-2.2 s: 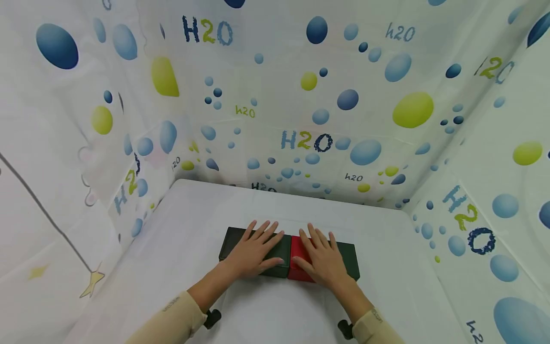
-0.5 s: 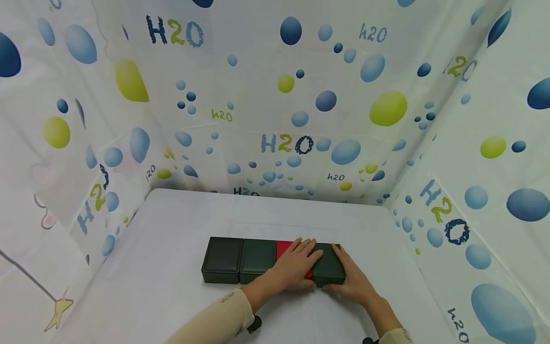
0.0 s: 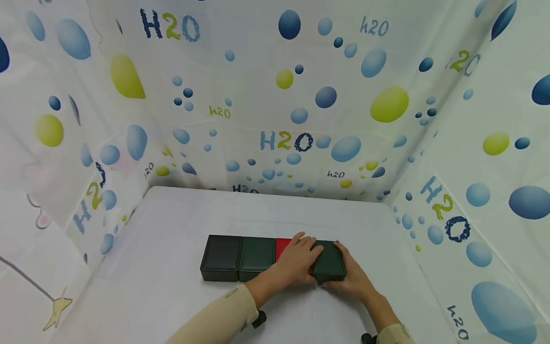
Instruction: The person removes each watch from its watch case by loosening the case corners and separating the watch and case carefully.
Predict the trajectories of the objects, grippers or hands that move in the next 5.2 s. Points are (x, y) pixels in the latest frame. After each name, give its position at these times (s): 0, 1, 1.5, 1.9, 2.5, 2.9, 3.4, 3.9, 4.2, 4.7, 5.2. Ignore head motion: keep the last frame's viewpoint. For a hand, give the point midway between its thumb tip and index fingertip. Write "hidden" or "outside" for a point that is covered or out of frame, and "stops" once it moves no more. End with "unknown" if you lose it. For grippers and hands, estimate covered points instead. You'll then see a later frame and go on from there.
dark green watch case: (328, 262) (328, 258) (328, 258) (328, 257) (326, 253) (324, 252) stops
left hand: (314, 264) (314, 256) (314, 255) (315, 250) (315, 230) (310, 224) (307, 249) (312, 260) (311, 260) unknown

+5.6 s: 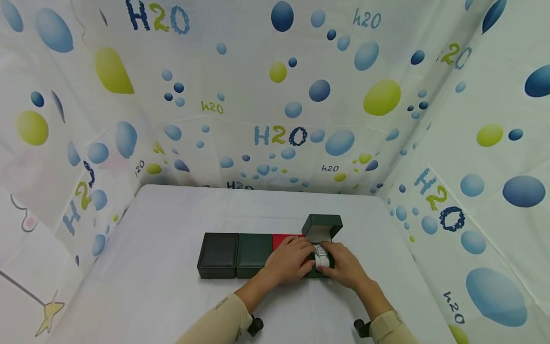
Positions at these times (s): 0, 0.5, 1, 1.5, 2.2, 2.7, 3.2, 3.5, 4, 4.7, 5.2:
white strap wristwatch: (321, 253) (324, 250) (323, 248) (316, 247) (315, 244) (314, 245) (316, 246) (316, 246) (314, 245) (307, 243) (306, 243)
white watch cushion: (321, 256) (323, 253) (321, 252) (315, 251) (312, 248) (312, 249) (313, 250) (314, 250) (313, 248) (307, 246) (306, 247)
left hand: (308, 255) (311, 253) (312, 254) (307, 249) (308, 248) (308, 247) (309, 249) (309, 248) (307, 245) stops
right hand: (312, 255) (313, 252) (310, 250) (304, 249) (305, 247) (306, 248) (307, 252) (308, 251) (307, 247) (302, 246) (300, 247)

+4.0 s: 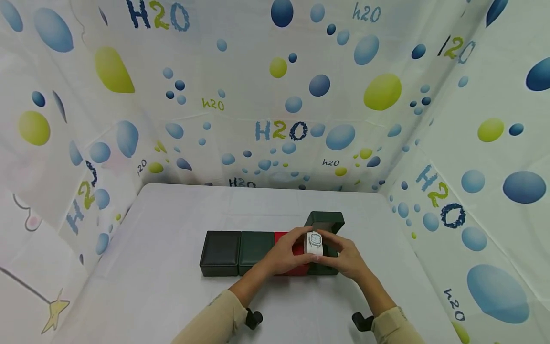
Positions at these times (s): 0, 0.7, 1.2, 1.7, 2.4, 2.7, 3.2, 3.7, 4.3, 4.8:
white strap wristwatch: (315, 242) (308, 240) (307, 240) (307, 241) (309, 239) (308, 239) (305, 236) (304, 238) (300, 240) (298, 238)
left hand: (308, 242) (306, 240) (305, 239) (305, 238) (308, 239) (305, 243) (302, 239) (300, 241) (296, 237) (296, 235)
right hand: (309, 244) (303, 243) (301, 244) (301, 244) (303, 242) (301, 242) (300, 239) (300, 242) stops

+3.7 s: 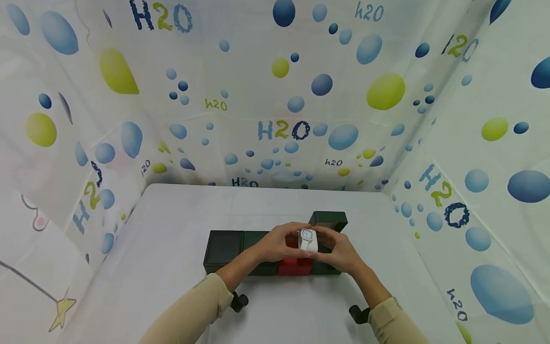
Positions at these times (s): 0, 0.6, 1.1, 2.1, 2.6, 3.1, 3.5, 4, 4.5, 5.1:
white strap wristwatch: (307, 238) (303, 239) (301, 238) (298, 236) (298, 236) (291, 244) (293, 260) (293, 277) (288, 281) (283, 284)
white watch cushion: (309, 242) (307, 243) (306, 243) (305, 241) (305, 241) (315, 235) (320, 240) (321, 247) (324, 248) (325, 250)
left hand: (303, 240) (299, 237) (298, 235) (296, 233) (296, 231) (287, 232) (293, 251) (296, 267) (294, 273) (292, 274)
right hand: (303, 241) (299, 243) (299, 242) (299, 242) (299, 242) (309, 236) (315, 240) (315, 247) (318, 248) (320, 250)

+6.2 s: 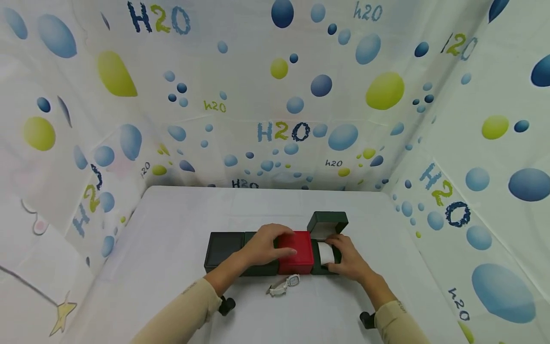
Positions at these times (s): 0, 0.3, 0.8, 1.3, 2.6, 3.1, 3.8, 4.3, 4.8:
dark green watch case: (327, 243) (327, 243) (327, 243) (327, 244) (325, 250) (326, 256) (327, 255) (337, 251) (365, 241)
right hand: (320, 253) (320, 252) (320, 251) (326, 222) (313, 231) (302, 250) (305, 244) (318, 239) (346, 231)

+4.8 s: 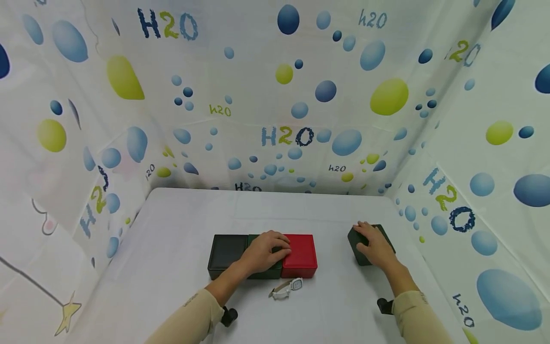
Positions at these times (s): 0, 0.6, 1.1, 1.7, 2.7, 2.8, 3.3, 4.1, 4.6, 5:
dark green watch case: (370, 245) (401, 244) stops
left hand: (284, 251) (284, 251) (284, 251) (287, 251) (286, 252) (286, 252) (287, 250) (286, 245) (287, 236) (287, 224)
right hand: (350, 234) (379, 232) (356, 223) (294, 245) (291, 248) (291, 248) (295, 248) (298, 245) stops

